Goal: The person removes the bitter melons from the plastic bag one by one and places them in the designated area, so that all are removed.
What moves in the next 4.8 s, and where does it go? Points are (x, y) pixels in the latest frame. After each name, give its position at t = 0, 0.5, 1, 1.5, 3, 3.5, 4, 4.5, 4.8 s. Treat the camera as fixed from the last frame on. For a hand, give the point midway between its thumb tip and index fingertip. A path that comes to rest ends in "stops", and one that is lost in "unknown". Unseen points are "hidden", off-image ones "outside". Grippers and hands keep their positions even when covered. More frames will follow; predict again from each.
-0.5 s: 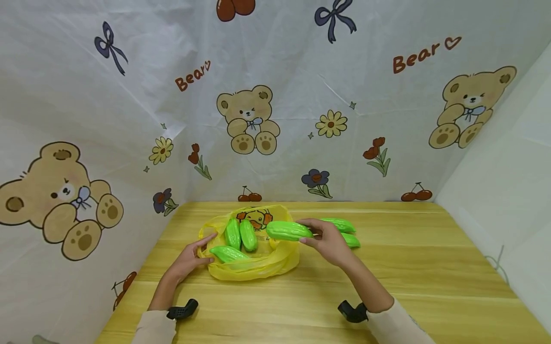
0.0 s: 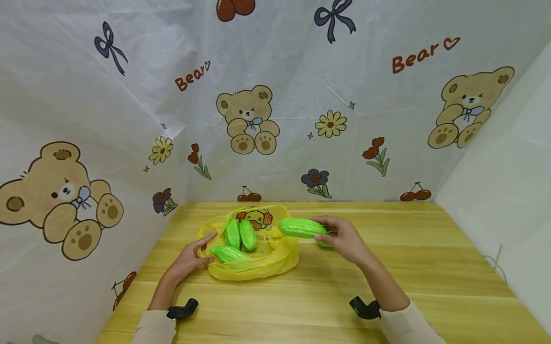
green bitter melon: (303, 227) (315, 223) (329, 219) (347, 211) (376, 218) (379, 226) stops
right hand: (316, 230) (328, 224) (343, 218) (360, 213) (392, 218) (394, 223) (396, 226) stops

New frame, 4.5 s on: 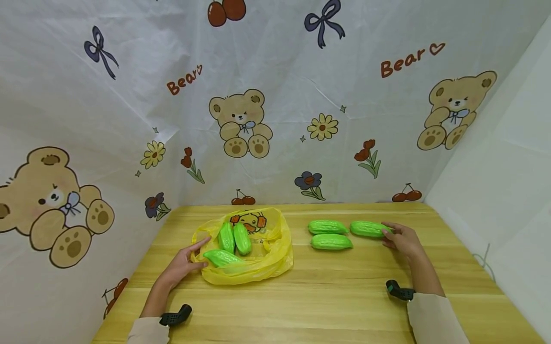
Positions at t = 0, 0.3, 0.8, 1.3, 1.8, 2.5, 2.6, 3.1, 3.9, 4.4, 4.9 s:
right hand: (388, 228) (389, 227) (390, 226) (395, 225) (402, 215) (382, 206) (376, 206) (349, 211) (313, 228) (296, 235) (270, 243)

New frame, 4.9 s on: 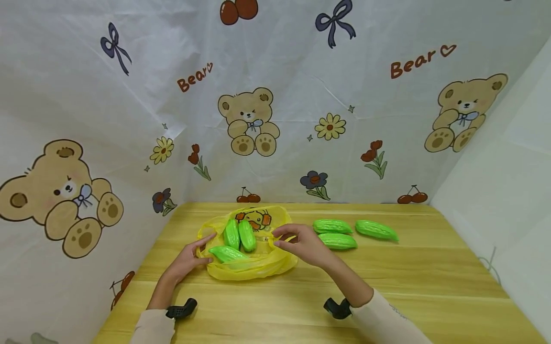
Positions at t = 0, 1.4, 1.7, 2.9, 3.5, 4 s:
right hand: (276, 240) (249, 252) (247, 252) (243, 262) (242, 263) (241, 256)

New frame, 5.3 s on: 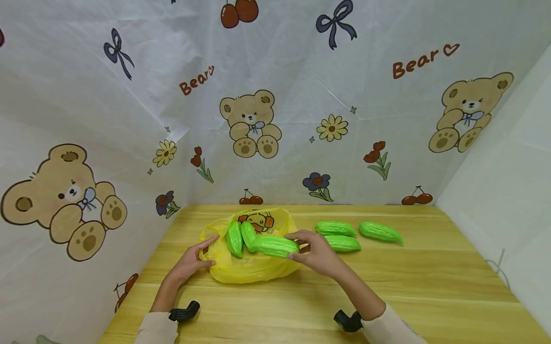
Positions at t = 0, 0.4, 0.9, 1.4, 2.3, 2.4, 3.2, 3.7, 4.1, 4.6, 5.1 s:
green bitter melon: (276, 247) (291, 246) (306, 245) (324, 243) (354, 241) (358, 241) (381, 241) (385, 243) stops
right hand: (289, 249) (306, 248) (321, 246) (339, 244) (369, 240) (374, 240) (400, 241) (404, 243) stops

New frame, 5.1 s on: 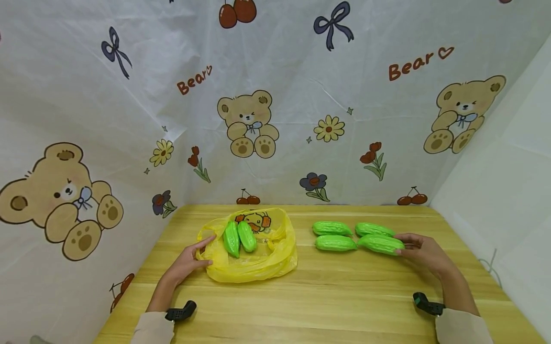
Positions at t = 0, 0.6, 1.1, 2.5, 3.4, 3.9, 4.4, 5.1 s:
right hand: (399, 245) (399, 245) (404, 244) (379, 227) (351, 230) (346, 230) (333, 233) (311, 242)

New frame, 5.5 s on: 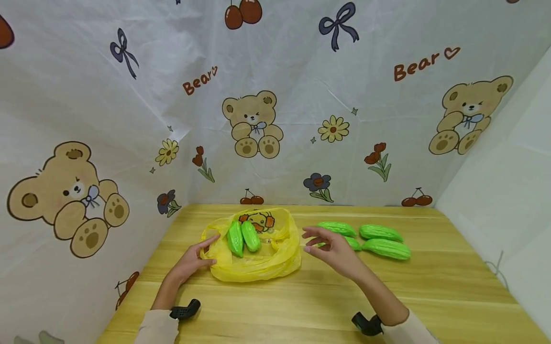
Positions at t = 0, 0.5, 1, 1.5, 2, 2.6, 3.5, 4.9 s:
right hand: (307, 240) (291, 234) (272, 230) (265, 230) (257, 232) (255, 232) (253, 239) (256, 237)

